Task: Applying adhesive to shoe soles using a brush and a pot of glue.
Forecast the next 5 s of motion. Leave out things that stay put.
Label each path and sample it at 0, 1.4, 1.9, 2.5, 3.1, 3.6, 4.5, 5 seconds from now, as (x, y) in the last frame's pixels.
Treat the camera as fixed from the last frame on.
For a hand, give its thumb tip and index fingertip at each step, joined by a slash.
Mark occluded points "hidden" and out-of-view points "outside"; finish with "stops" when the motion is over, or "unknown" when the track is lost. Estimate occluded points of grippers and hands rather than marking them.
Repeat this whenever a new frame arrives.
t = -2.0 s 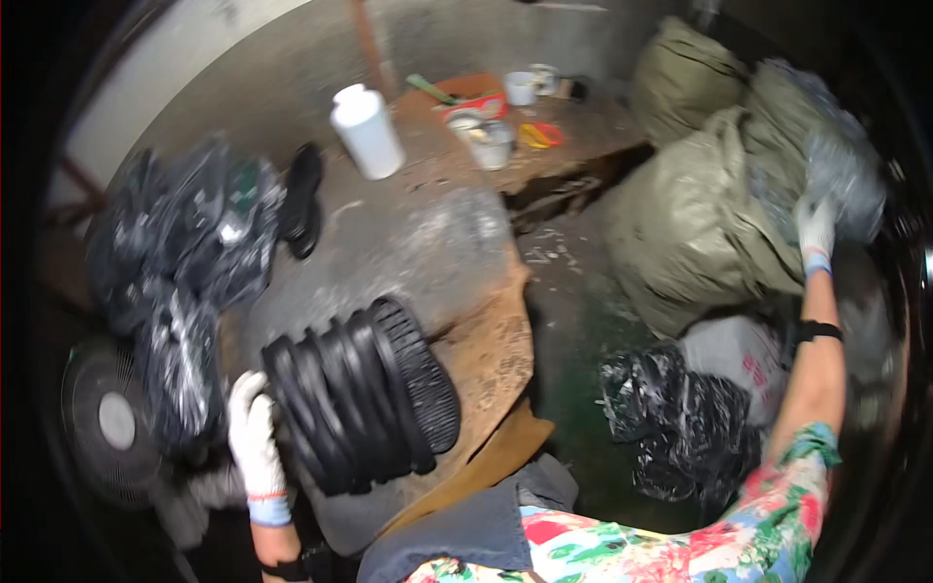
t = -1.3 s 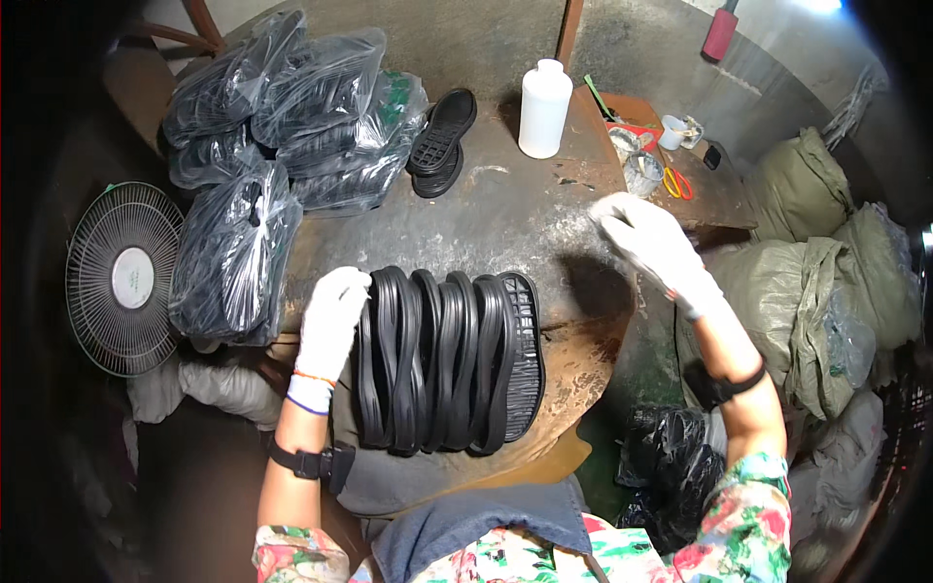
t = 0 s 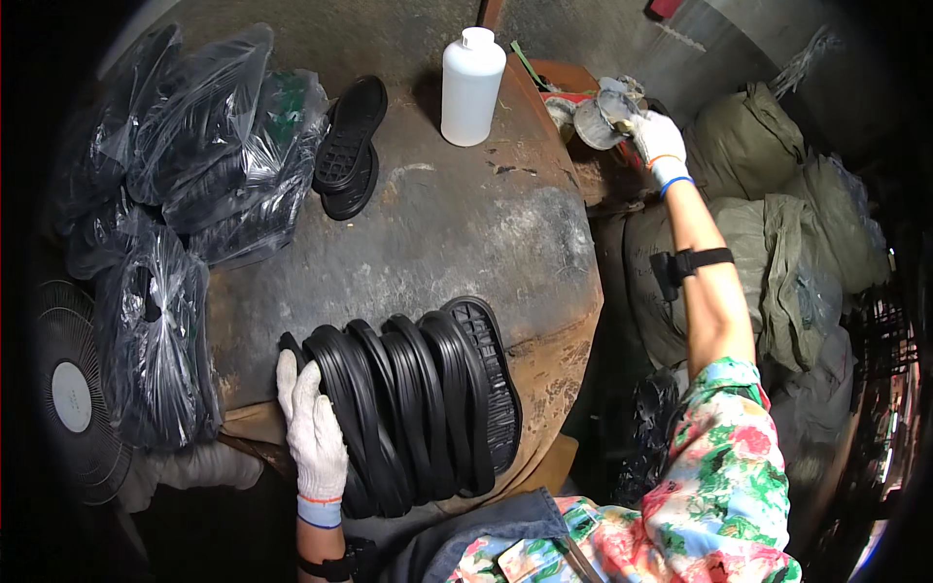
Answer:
stack of black shoe soles: (411, 408) (411, 408) (411, 408) (413, 410) (383, 432) (335, 432) stops
metal glue pot: (602, 121) (506, 207) (518, 215) stops
white plastic bottle: (471, 90) (471, 90) (471, 90) (471, 90) (471, 90) (463, 90) (396, 141) (623, 328)
black rubber shoe sole: (296, 364) (296, 364) (296, 364) (337, 425) (306, 449) (284, 460) stops
black rubber shoe sole: (343, 415) (343, 415) (343, 415) (377, 417) (344, 439) (323, 458) hidden hidden
left hand: (312, 403)/(308, 368) (320, 389)/(310, 360) (281, 392)/(273, 367) (334, 408)/(316, 362) (291, 445)/(257, 415) (279, 489)/(260, 462) (271, 245)/(367, 184) (505, 349)/(580, 341)
right hand: (623, 123)/(625, 127) (510, 183)/(520, 175) (589, 191)/(574, 178) (487, 371)/(500, 364) (494, 284)/(488, 260) (459, 33)/(488, 22) outside (778, 310)/(786, 326)

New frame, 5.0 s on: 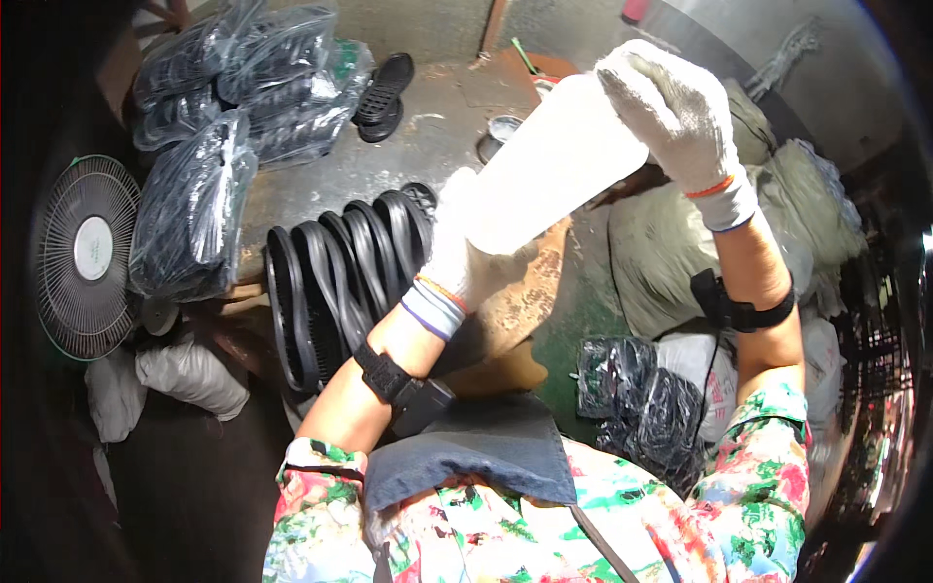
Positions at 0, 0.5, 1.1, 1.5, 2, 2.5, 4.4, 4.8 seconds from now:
white plastic bottle: (554, 163) (849, 117) (743, 90) (596, 87) (563, 85) (702, 111) (576, 242) (577, 243)
left hand: (476, 173)/(530, 185) (580, 82)/(644, 73) (597, 70)/(654, 72) (476, 102)/(534, 85) (445, 154)/(509, 149) (480, 111)/(489, 66) (508, 230)/(542, 230) (514, 236)/(549, 238)
right hand: (612, 88)/(594, 72) (847, 129)/(846, 118) (756, 117)/(756, 121) (644, 62)/(634, 45) (656, 72)/(678, 64) (721, 143)/(713, 89) (635, 231)/(631, 189) (628, 239)/(628, 195)

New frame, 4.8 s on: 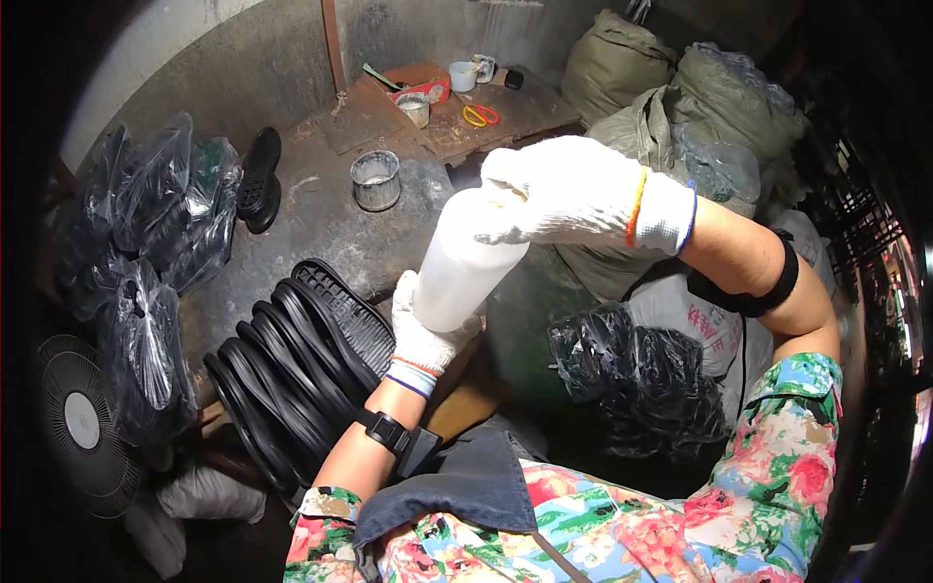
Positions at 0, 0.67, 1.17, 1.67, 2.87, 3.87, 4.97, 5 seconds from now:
white plastic bottle: (466, 262) (476, 280) (441, 273) (396, 252) (383, 242) (376, 240) stops
wooden-handled glue brush: (503, 189) (518, 193) (506, 231) (463, 253) (450, 255) (443, 258) stops
left hand: (412, 274)/(451, 259) (425, 283)/(463, 271) (409, 293)/(445, 276) (371, 291)/(401, 274) (367, 278)/(389, 269) (338, 277)/(384, 269) stops
right hand: (512, 240)/(496, 189) (515, 242)/(471, 193) (485, 248)/(467, 222) (417, 207)/(397, 201) (407, 206)/(395, 205) (408, 206)/(397, 206) (410, 202)/(409, 212) (410, 202)/(409, 212)

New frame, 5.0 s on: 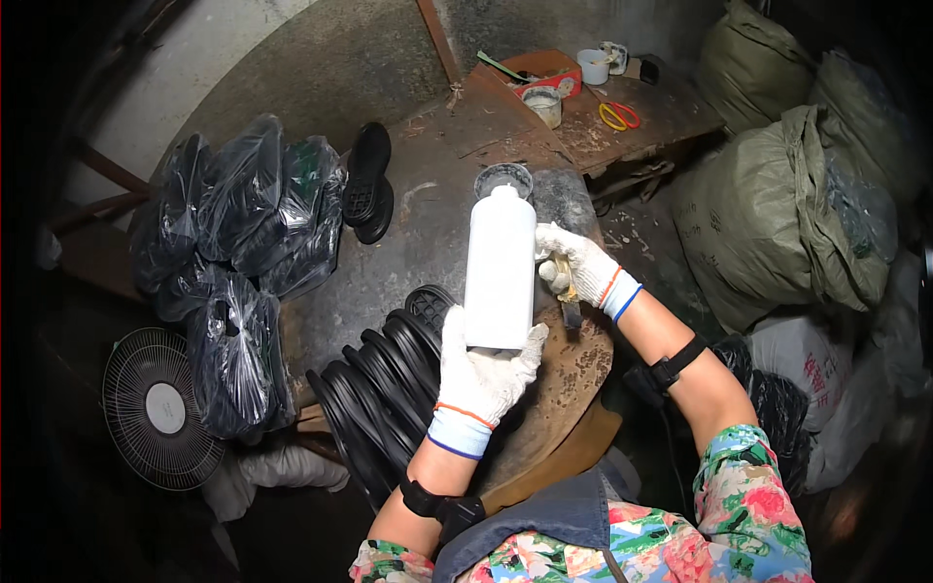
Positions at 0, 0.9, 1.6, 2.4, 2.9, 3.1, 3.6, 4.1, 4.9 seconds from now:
white plastic bottle: (500, 270) (505, 272) (493, 319) (431, 405) (409, 427) (389, 371) (326, 351) (321, 324) (390, 111)
white bottle cap: hidden hidden (500, 317) (397, 460) (316, 428) (287, 414) (208, 358) hidden hidden
wooden-handled glue brush: (569, 299) (568, 296) (580, 286) (448, 435) (407, 391) (345, 371) (223, 279) (235, 222) hidden
left hand: (452, 311)/(508, 306) (467, 317)/(507, 301) (508, 372)/(473, 321) (412, 430)/(423, 400) (385, 430)/(412, 414) (351, 410)/(387, 390) (315, 362)/(358, 352) (316, 340)/(348, 330) (288, 465)/(294, 443)
right hand: (540, 230)/(538, 240) (536, 237)/(525, 236) (530, 339)/(482, 230) (445, 458)/(407, 410) (396, 446)/(403, 377) (344, 400)/(304, 350) (248, 342)/(243, 292) (259, 277)/(272, 233) (366, 92)/(380, 66)

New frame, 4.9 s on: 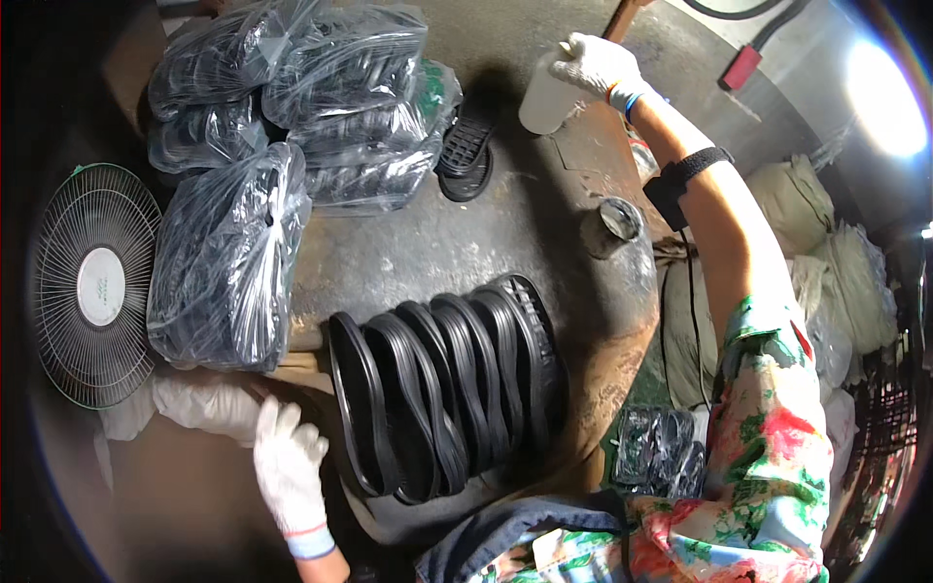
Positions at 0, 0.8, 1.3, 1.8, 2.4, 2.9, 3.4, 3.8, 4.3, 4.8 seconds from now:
wooden-handled glue brush: hidden hidden (649, 289) (638, 214) (649, 213) (603, 229) (558, 362) (575, 424) (636, 292) (612, 310)
black rubber shoe sole: (360, 405) (363, 394) (374, 408) (508, 369) (478, 314) (545, 348) (520, 338) (528, 334) (541, 366) (533, 384)
left hand: (263, 430)/(270, 400) (350, 427)/(344, 416) (315, 442)/(323, 405) (380, 399)/(472, 331) (439, 328)/(517, 308) (484, 345)/(552, 352) (473, 338)/(539, 339) (493, 351)/(523, 329) (529, 393)/(535, 349) (509, 399)/(531, 370)
right hand: (549, 65)/(567, 52) (653, 261)/(649, 249) (655, 283)/(656, 278) (642, 215)/(646, 205) (672, 208)/(665, 204) (620, 234)/(613, 220) (559, 370)/(562, 342) (570, 433)/(570, 412) (626, 296)/(625, 285) (602, 314)/(606, 304)

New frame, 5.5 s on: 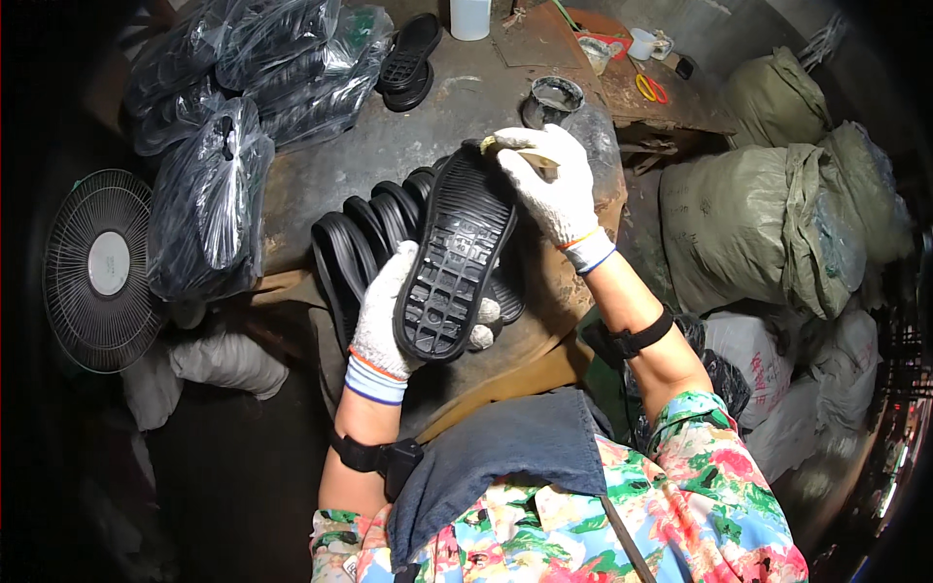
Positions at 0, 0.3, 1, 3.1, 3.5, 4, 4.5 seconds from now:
wooden-handled glue brush: (503, 147) (510, 138) (426, 299) (490, 125) (602, 105) (577, 89) (597, 88)
black rubber shoe sole: (455, 252) (451, 247) (415, 207) hidden hidden hidden hidden
black rubber shoe sole: (338, 274) (338, 274) (338, 274) (338, 274) (338, 274) (357, 320) (372, 351)
left hand: (401, 243)/(475, 246) (399, 245)/(471, 244) (367, 228)/(422, 207) (294, 443)/(280, 430) (347, 297)/(363, 271) (329, 298)/(342, 285) (307, 331)/(326, 305)
right hand: (503, 158)/(501, 149) (507, 154)/(502, 142) (452, 311)/(429, 295) (527, 126)/(516, 104) (618, 118)/(611, 97) (566, 97)/(571, 96) (599, 86)/(601, 88)

